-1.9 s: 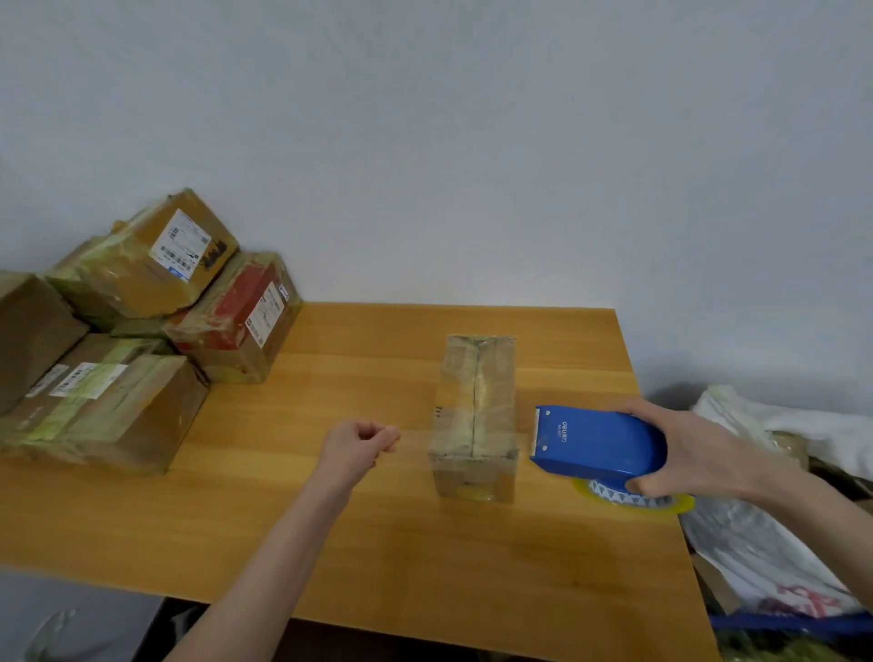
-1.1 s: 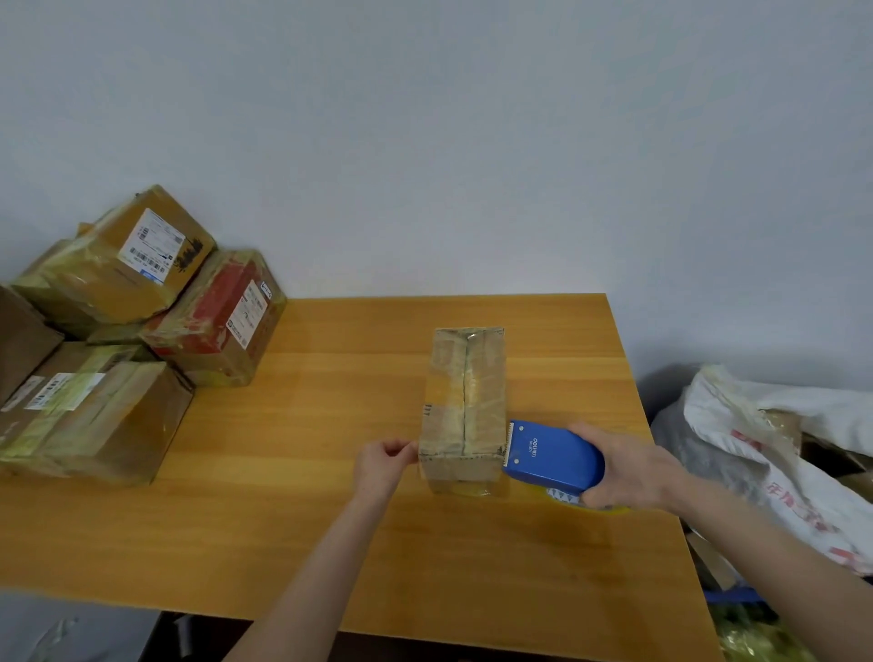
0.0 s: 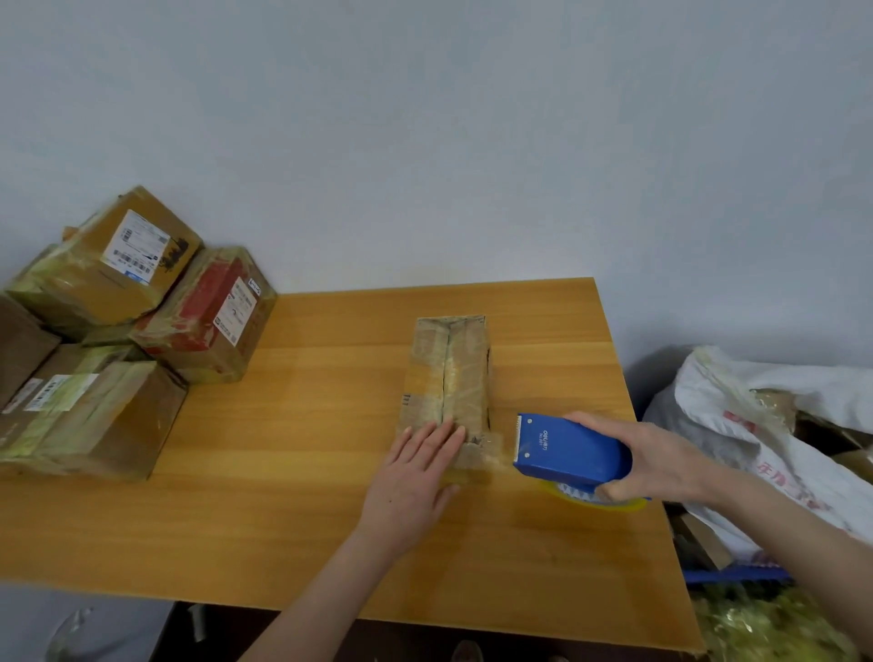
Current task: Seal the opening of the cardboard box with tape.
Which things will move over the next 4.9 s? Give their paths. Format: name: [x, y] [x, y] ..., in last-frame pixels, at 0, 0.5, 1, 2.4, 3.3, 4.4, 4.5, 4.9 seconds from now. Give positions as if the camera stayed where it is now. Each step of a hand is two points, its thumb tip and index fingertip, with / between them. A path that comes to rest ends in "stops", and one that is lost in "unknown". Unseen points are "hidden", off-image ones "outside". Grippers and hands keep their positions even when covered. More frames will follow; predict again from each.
small brown cardboard box: [447, 392] [446, 392] [447, 389] [447, 389] [450, 386] [451, 381] [451, 381] [430, 390]
blue tape dispenser with yellowish tape roll: [578, 457] [544, 458] [558, 432] [543, 444] stops
left hand: [458, 489]/[458, 427] [464, 483]/[461, 423] [464, 472]/[447, 409] [401, 414]/[392, 402] [422, 428]/[414, 420] [437, 400]/[426, 397] [427, 397]/[422, 408] [389, 375]/[376, 345]
right hand: [593, 494]/[557, 414] [551, 475]/[517, 410] [542, 416]/[551, 393] [492, 403]/[504, 400] [467, 426]/[491, 406] [458, 403]/[486, 414] [461, 403]/[486, 417] [411, 454]/[417, 442]

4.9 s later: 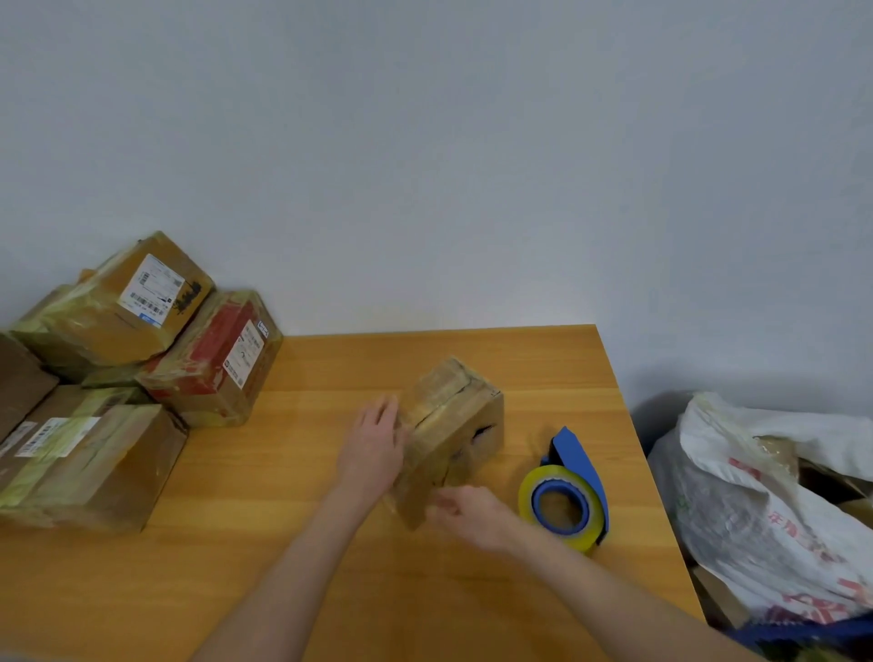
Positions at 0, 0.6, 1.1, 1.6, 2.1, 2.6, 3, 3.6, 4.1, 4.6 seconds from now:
small brown cardboard box: [447, 437] [428, 443] [477, 431] [482, 429] [481, 435] [481, 452] stops
blue tape dispenser with yellowish tape roll: [566, 493] [566, 493] [567, 500] [567, 499] [576, 494] [569, 413] [546, 429] [545, 447] [617, 481] [583, 492]
left hand: [406, 421]/[392, 391] [405, 439]/[360, 406] [472, 448]/[429, 402] [465, 453]/[431, 418] [464, 451]/[436, 418] [475, 370]/[488, 393] [473, 407]/[476, 402] [461, 420]/[462, 425] [411, 448]/[412, 456] [427, 465]/[426, 468]
right hand: [429, 504]/[432, 491] [466, 450]/[497, 402] [554, 448]/[576, 441] [573, 500]/[595, 501] [568, 489]/[579, 487] [580, 445]/[567, 397] [563, 460]/[542, 405] [568, 480]/[545, 414] [641, 513]/[607, 451] [609, 533]/[583, 472]

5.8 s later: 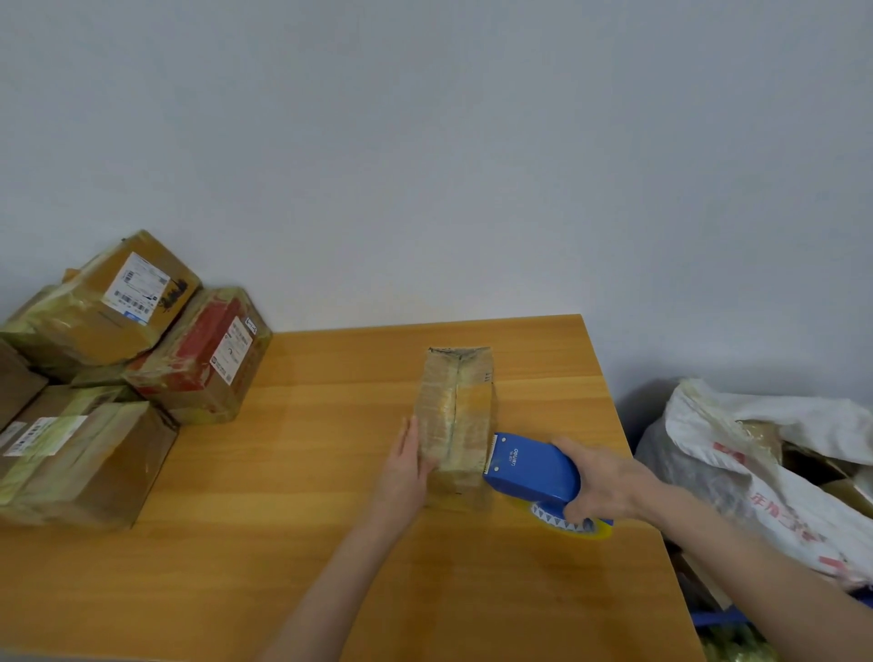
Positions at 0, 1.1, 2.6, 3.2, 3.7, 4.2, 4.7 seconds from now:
blue tape dispenser with yellowish tape roll: [542, 480] [543, 493] [563, 478] stops
left hand: [432, 451]/[412, 411] [471, 480]/[476, 436] [425, 437]/[425, 437] [415, 470]/[415, 465] [456, 471]/[411, 425] [440, 476]/[448, 439] [441, 443]/[408, 409]
right hand: [565, 520]/[548, 465] [551, 505]/[512, 444] [468, 437]/[482, 448] [476, 471]/[492, 430] [458, 464]/[484, 418] [466, 470]/[454, 434] [461, 442]/[481, 426]

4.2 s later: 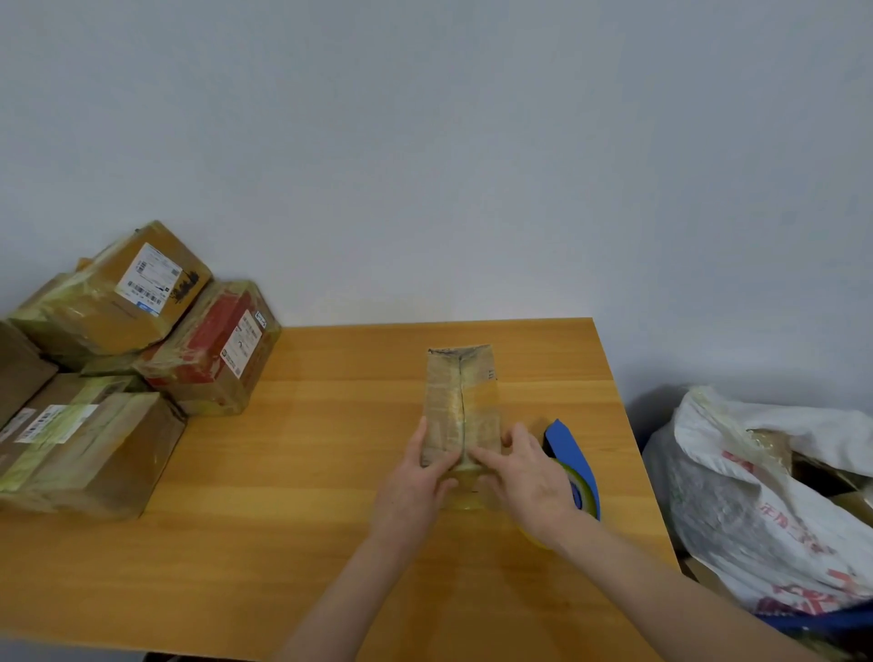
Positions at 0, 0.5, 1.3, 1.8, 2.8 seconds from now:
small brown cardboard box: [462, 423] [459, 424] [457, 417] [414, 422] [140, 451]
left hand: [450, 477]/[459, 440] [452, 444]/[419, 408] [442, 429]/[428, 414] [387, 448]/[388, 414] [96, 461]/[102, 453]
right hand: [477, 472]/[465, 435] [472, 443]/[492, 427] [473, 427]/[492, 420] [438, 436]/[454, 423] [152, 463]/[186, 430]

